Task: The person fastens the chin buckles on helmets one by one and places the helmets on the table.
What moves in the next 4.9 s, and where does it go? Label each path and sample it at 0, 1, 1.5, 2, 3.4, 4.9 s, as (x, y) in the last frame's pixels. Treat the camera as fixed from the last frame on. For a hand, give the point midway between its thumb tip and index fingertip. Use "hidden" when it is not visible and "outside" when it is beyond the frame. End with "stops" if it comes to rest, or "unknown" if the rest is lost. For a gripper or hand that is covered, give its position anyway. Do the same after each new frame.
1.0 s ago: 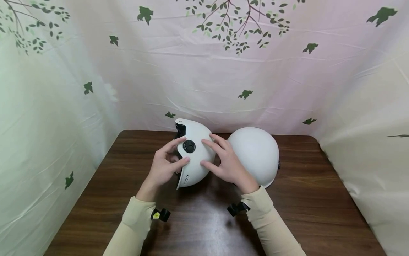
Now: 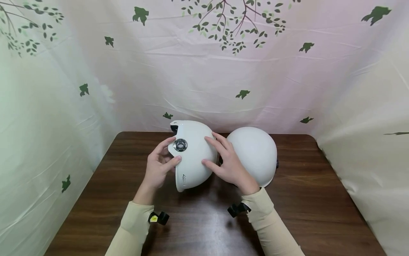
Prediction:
left hand: (180, 149) (167, 146) (165, 145) (165, 145) (162, 155) (189, 157)
right hand: (207, 151) (207, 150) (208, 150) (207, 151) (205, 156) (252, 145)

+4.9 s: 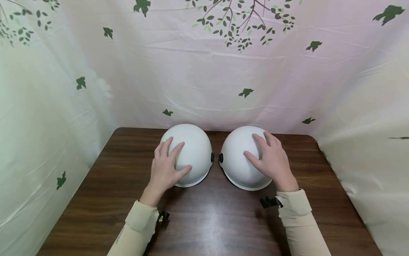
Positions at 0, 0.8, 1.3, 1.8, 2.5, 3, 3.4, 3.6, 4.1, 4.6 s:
white helmet: (248, 158) (249, 158) (249, 158) (250, 159) (252, 160) (253, 158) (254, 157) (255, 157) stops
left hand: (189, 156) (220, 167) (231, 167) (234, 164) (234, 163) (232, 160) (233, 157) (233, 156) (234, 154) (237, 151)
right hand: (254, 145) (254, 145) (255, 145) (256, 146) (262, 145) (271, 143) (277, 141) (279, 141) (283, 140) (283, 139)

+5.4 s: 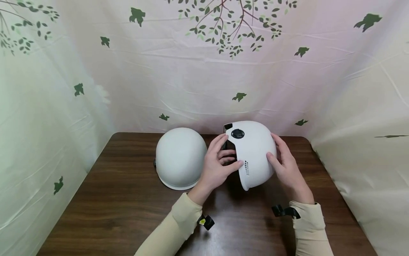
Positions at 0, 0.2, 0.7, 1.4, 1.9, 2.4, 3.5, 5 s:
left hand: (238, 148) (242, 147) (247, 146) (240, 148) (225, 152) (223, 159) (222, 160) (220, 154)
right hand: (274, 144) (274, 145) (270, 146) (270, 145) (279, 141) (286, 144) (285, 150) (287, 142)

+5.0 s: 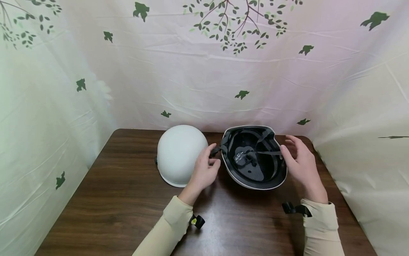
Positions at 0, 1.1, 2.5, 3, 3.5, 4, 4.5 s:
left hand: (221, 152) (222, 149) (224, 144) (228, 146) (232, 149) stops
right hand: (289, 141) (251, 153) (252, 165) (254, 163) (255, 156) (255, 152) (258, 148)

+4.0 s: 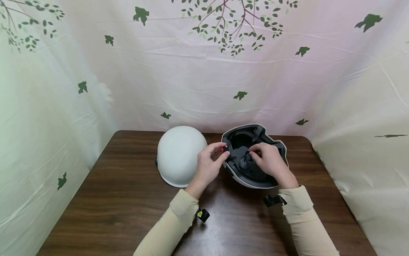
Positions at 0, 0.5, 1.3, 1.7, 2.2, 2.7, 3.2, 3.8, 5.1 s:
left hand: (231, 149) (232, 148) (235, 146) (236, 146) (235, 143) (238, 143) (243, 146) (243, 147) (244, 150)
right hand: (254, 152) (256, 148) (254, 146) (251, 146) (248, 146) (247, 147) (244, 149) (245, 149) (248, 151)

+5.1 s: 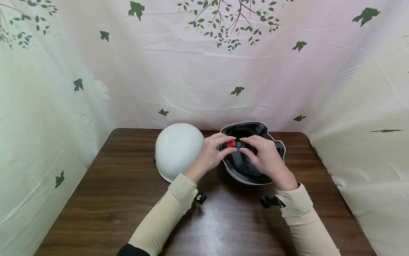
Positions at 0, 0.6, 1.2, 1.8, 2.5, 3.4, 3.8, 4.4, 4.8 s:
left hand: (239, 145) (244, 150) (239, 150) (238, 146) (237, 148) (240, 149) (237, 147) (235, 155) (232, 161)
right hand: (244, 145) (245, 150) (240, 150) (241, 146) (238, 148) (241, 148) (246, 148) (260, 144) (274, 145)

